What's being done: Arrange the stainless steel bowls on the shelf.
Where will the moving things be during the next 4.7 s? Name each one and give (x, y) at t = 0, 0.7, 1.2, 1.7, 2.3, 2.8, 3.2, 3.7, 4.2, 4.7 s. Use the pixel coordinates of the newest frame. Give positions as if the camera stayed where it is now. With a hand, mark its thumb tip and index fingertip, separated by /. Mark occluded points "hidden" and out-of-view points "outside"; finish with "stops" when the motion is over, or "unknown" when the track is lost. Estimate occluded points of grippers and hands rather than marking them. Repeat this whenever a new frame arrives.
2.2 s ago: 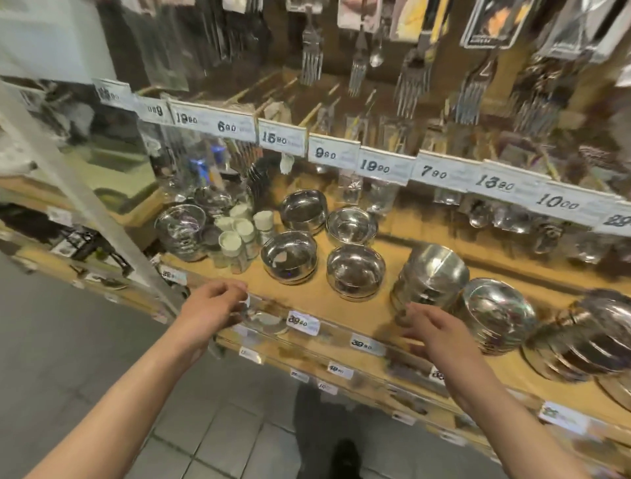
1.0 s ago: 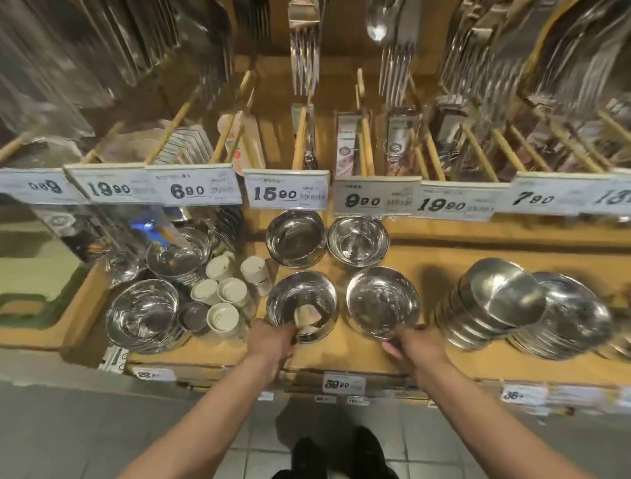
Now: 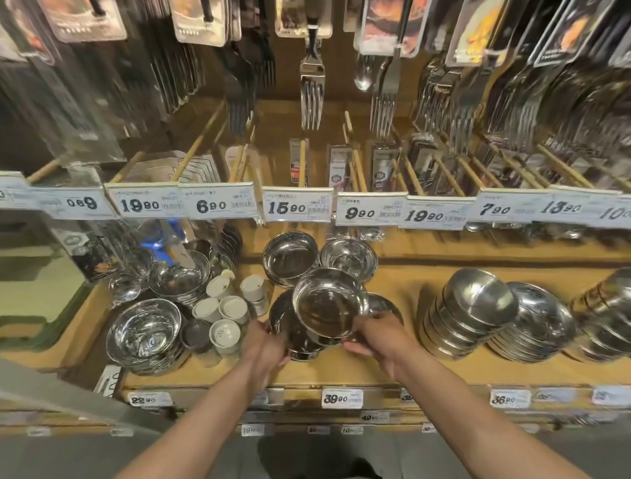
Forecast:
deep polished steel bowl: (329, 304) (305, 317) (302, 317) (301, 317) (281, 288) (266, 292) (304, 301) (302, 324) stops
deep polished steel bowl: (288, 326) (303, 353) (301, 351) (301, 353) (284, 327) (270, 333) (305, 339) (302, 360) (307, 353) (307, 353)
shallow wide-rimmed steel bowl: hidden hidden hidden hidden (307, 339) (313, 343) (386, 333) (378, 327) (377, 328) (396, 316)
shallow wide-rimmed steel bowl: (383, 310) (383, 310) (383, 310) (383, 310) (383, 310) (383, 310) (383, 310) (392, 324) (389, 334) (435, 372)
left hand: (291, 332)/(277, 324) (276, 309)/(285, 314) (288, 338)/(287, 343) (281, 346)/(278, 344) (263, 320)/(261, 318) (247, 331)/(249, 329) (286, 328)/(292, 321) (284, 345)/(286, 339) (292, 326)/(286, 315) (383, 326)/(376, 319)
right hand: (346, 326)/(346, 321) (326, 327)/(335, 329) (385, 347)/(385, 353) (374, 354)/(379, 350) (319, 359)/(323, 361) (330, 359)/(331, 362) (401, 358)/(401, 354) (386, 350)/(388, 354) (385, 350)/(386, 350) (407, 347)/(403, 339)

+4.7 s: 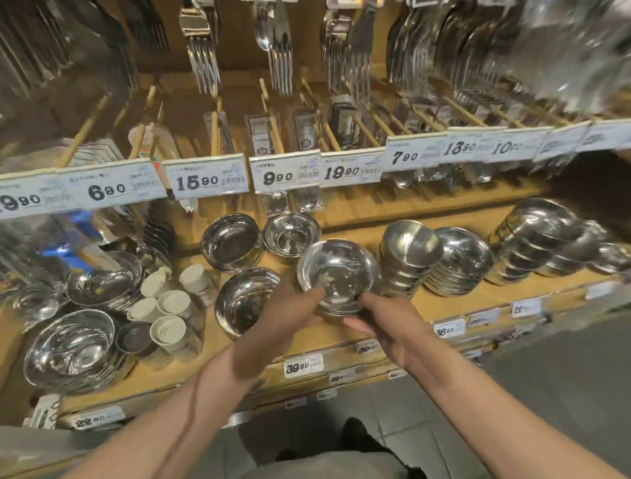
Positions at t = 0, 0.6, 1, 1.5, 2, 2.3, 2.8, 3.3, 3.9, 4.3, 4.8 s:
shallow wide-rimmed steel bowl: (337, 276) (405, 246) (547, 288) outside outside (594, 204) (630, 187) (584, 196) (496, 231) (488, 233) (481, 239)
shallow wide-rimmed steel bowl: (337, 304) (462, 310) outside outside outside outside outside outside (593, 250) hidden hidden
left hand: (326, 287)/(320, 283) (370, 238)/(369, 247) (493, 287)/(494, 284) (587, 301)/(598, 304) (583, 223)/(589, 222) (560, 206)/(558, 209) (605, 180)/(594, 192) (553, 194)/(560, 188) (465, 230)/(450, 228) (470, 236)/(456, 234) (471, 240)/(454, 237)
right hand: (351, 302)/(347, 296) (441, 258)/(427, 252) (590, 302)/(582, 298) outside outside (622, 212)/(610, 210) outside (606, 193)/(596, 193) (518, 231)/(515, 237) (508, 239)/(501, 233) (497, 245)/(495, 227)

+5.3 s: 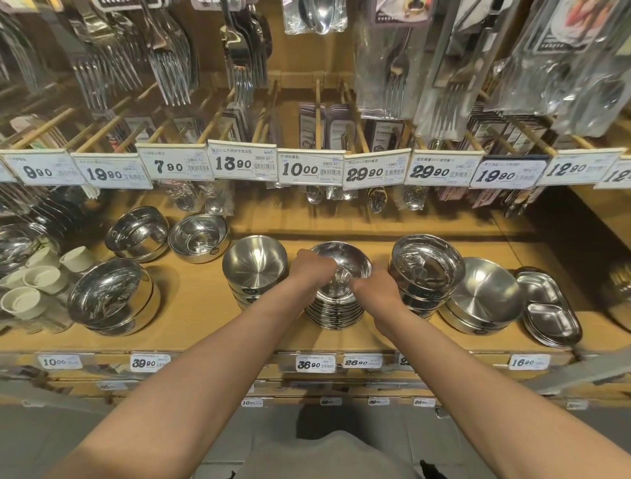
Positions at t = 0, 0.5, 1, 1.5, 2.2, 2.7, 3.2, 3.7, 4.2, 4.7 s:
left hand: (325, 270)/(308, 259) (324, 274)/(300, 259) (329, 277)/(317, 269) (327, 277)/(313, 265) (325, 281)/(325, 278) (327, 278)/(328, 275) (248, 335)/(251, 322) (122, 404)/(130, 395) (31, 337)/(42, 333) (62, 311)/(65, 308)
right hand: (352, 280)/(368, 265) (352, 284)/(363, 268) (355, 286)/(354, 280) (354, 286)/(356, 283) (351, 280)/(351, 273) (358, 285)/(356, 272) (362, 331)/(362, 296) (275, 380)/(273, 354) (166, 340)/(159, 335) (136, 288)/(160, 282)

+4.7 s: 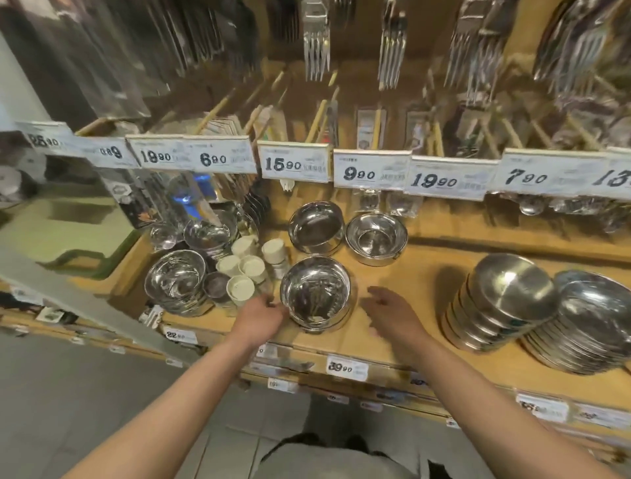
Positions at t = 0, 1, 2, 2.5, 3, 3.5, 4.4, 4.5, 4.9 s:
deep polished steel bowl: (315, 291) (338, 286) (336, 288) (336, 291) (338, 309) stops
deep polished steel bowl: (317, 227) (317, 227) (317, 227) (317, 227) (317, 227) (318, 228) (336, 273) (336, 277) (337, 280)
left hand: (289, 307)/(289, 304) (314, 279)/(308, 289) (307, 285)/(302, 285) (309, 287)/(305, 286) (278, 248)/(280, 249) (257, 238)/(262, 235) (299, 264)/(303, 273) (299, 268)/(302, 278) (299, 272)/(302, 282)
right hand: (359, 294)/(366, 287) (362, 283)/(368, 299) (366, 293)/(369, 304) (368, 295)/(369, 304) (346, 228)/(349, 240) (337, 223)/(338, 228) (370, 271)/(371, 268) (370, 273)/(371, 270) (369, 275)/(369, 276)

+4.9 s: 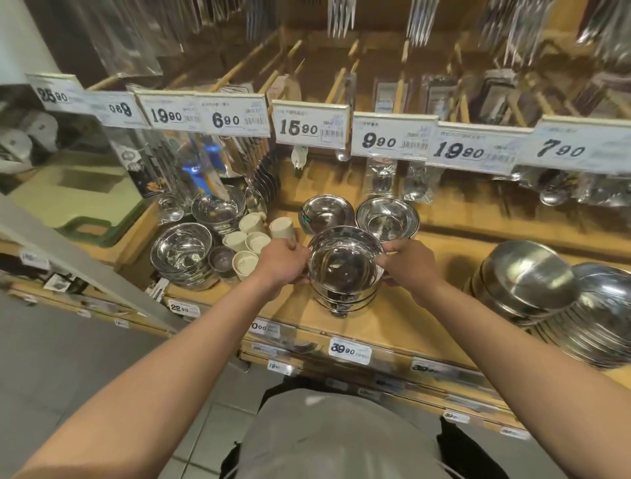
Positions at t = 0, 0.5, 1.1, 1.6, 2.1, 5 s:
shallow wide-rimmed steel bowl: (387, 219) (387, 219) (387, 219) (387, 219) (387, 219) (414, 253)
left hand: (307, 250)/(309, 261) (303, 245)/(309, 256) (306, 251)/(307, 260) (305, 247)/(310, 257) (303, 244)/(303, 258) (311, 206)/(317, 200)
right hand: (378, 257)/(379, 258) (375, 258)/(376, 255) (380, 260)/(386, 267) (378, 261)/(382, 266) (378, 264)/(380, 269) (423, 257)/(422, 271)

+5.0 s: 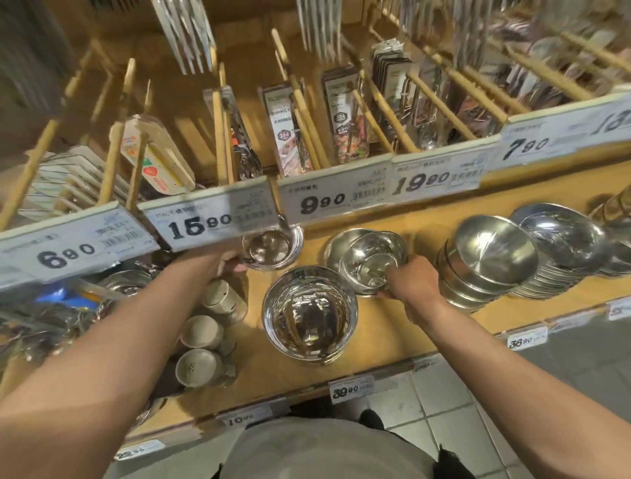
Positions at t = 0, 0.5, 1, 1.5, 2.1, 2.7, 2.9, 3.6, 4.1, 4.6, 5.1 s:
shallow wide-rimmed steel bowl: (269, 245) (247, 233) (294, 256) (481, 314) outside (580, 187) (581, 181) (584, 182) (588, 206) (587, 198) (568, 217)
shallow wide-rimmed steel bowl: (374, 262) (376, 230) (457, 280) outside outside (594, 225) (577, 226) (574, 237) (583, 242) outside hidden
left hand: (240, 250)/(244, 243) (219, 249)/(225, 249) (257, 303)/(268, 285) (455, 359)/(447, 341) (623, 320)/outside (569, 227)/(566, 215) (571, 214)/(569, 204) (582, 213)/(575, 204) (598, 241)/(573, 225) (600, 233)/(597, 221) (567, 245)/(549, 235)
right hand: (384, 262)/(386, 275) (398, 248)/(390, 238) (488, 302)/(482, 293) outside outside (612, 221)/(606, 212) (599, 222)/(594, 211) (596, 231)/(587, 237) (607, 240)/(599, 246) outside (621, 224)/(607, 220)

